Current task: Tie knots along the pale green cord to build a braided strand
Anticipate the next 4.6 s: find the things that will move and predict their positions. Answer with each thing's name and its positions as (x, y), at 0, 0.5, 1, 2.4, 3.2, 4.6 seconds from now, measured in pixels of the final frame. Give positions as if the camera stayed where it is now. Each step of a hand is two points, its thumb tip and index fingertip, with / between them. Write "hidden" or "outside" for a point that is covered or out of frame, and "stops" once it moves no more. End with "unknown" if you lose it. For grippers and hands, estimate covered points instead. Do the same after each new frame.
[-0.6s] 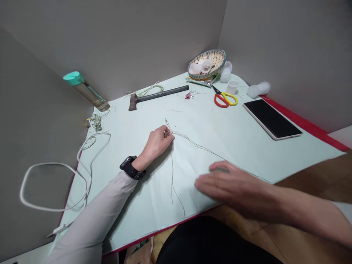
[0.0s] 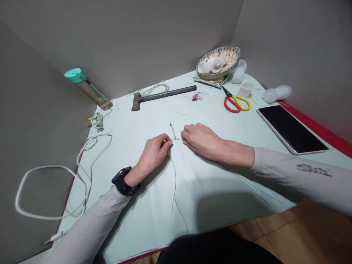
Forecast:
left hand: (172, 142)/(171, 148) (170, 141)/(168, 150) (170, 140)/(170, 149) (176, 148)/(177, 152) (176, 145)/(177, 142) (181, 145)/(180, 155)
right hand: (183, 145)/(184, 140) (187, 135)/(190, 139) (188, 136)/(191, 143) (180, 139)/(182, 149) (181, 140)/(184, 148) (182, 142)/(180, 145)

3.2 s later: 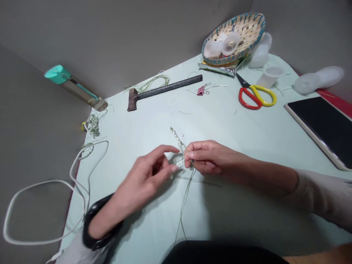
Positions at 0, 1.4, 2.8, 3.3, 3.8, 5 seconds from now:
left hand: (177, 163)/(179, 157) (184, 159)/(183, 169) (178, 158)/(184, 162) (178, 157)/(183, 158) (175, 151)/(177, 148) (173, 161)/(177, 164)
right hand: (184, 154)/(188, 164) (185, 157)/(183, 159) (182, 155)/(189, 161) (183, 154)/(190, 161) (184, 152)/(186, 158) (184, 151)/(186, 155)

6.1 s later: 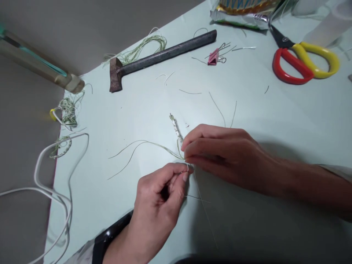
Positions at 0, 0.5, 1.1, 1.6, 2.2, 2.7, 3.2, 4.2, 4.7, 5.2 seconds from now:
left hand: (187, 173)/(192, 181) (189, 169)/(193, 180) (172, 177)/(172, 194) (176, 142)/(179, 132) (177, 152)/(192, 143) (182, 148)/(184, 157) (181, 148)/(184, 158) (183, 157)/(185, 164) (177, 173)/(181, 184) (180, 181)/(178, 190)
right hand: (190, 157)/(190, 165) (190, 160)/(194, 168) (194, 159)/(191, 165) (192, 148)/(189, 153) (192, 149)/(190, 155) (192, 153)/(186, 154) (189, 153)/(184, 158) (188, 153)/(189, 160) (189, 156)/(190, 164) (190, 155)/(192, 164)

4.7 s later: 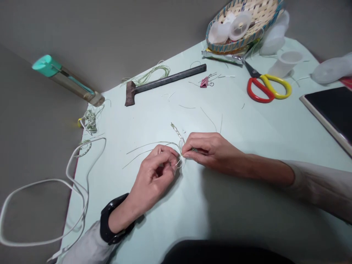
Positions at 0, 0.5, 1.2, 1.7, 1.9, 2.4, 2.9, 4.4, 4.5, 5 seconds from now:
left hand: (175, 164)/(178, 172) (177, 170)/(175, 177) (186, 159)/(184, 149) (177, 155)/(182, 156) (174, 155)/(180, 153) (168, 145)/(172, 138) (167, 139)/(169, 135) (182, 163)/(191, 153) (183, 160)/(190, 151) (181, 157)/(186, 160)
right hand: (184, 153)/(185, 159) (185, 152)/(186, 159) (184, 152)/(184, 159) (186, 150)/(187, 155) (187, 152)/(188, 160) (189, 156)/(191, 167) (189, 157)/(191, 167) (186, 157)/(185, 165) (186, 156)/(185, 164) (194, 147)/(185, 151)

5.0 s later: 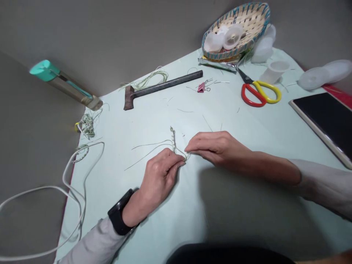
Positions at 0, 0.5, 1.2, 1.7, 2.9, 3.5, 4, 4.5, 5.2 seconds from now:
left hand: (181, 160)/(186, 163) (182, 162)/(186, 167) (183, 170)/(187, 180) (187, 173)/(191, 180) (190, 168)/(195, 174) (177, 165)/(184, 172) (181, 163)/(189, 168) stops
right hand: (194, 150)/(185, 154) (185, 127)/(184, 132) (195, 187)/(187, 192) (161, 246)/(147, 244) unknown

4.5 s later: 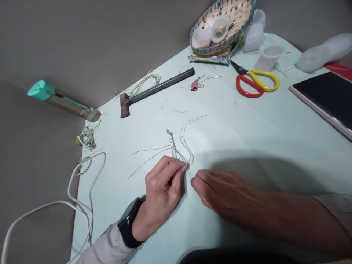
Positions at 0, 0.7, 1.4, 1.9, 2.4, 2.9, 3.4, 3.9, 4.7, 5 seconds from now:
left hand: (181, 167)/(188, 172) (182, 166)/(188, 171) (179, 163)/(182, 172) (176, 161)/(179, 172) (177, 161)/(180, 171) (179, 160)/(181, 164) stops
right hand: (212, 192)/(203, 199) (193, 153)/(196, 150) (186, 165)/(184, 169) (183, 163)/(184, 166) (189, 156)/(184, 168) (181, 159)/(184, 160) (182, 154)/(184, 156) (188, 161)/(193, 159) (187, 160)/(188, 167) (194, 164)/(197, 170)

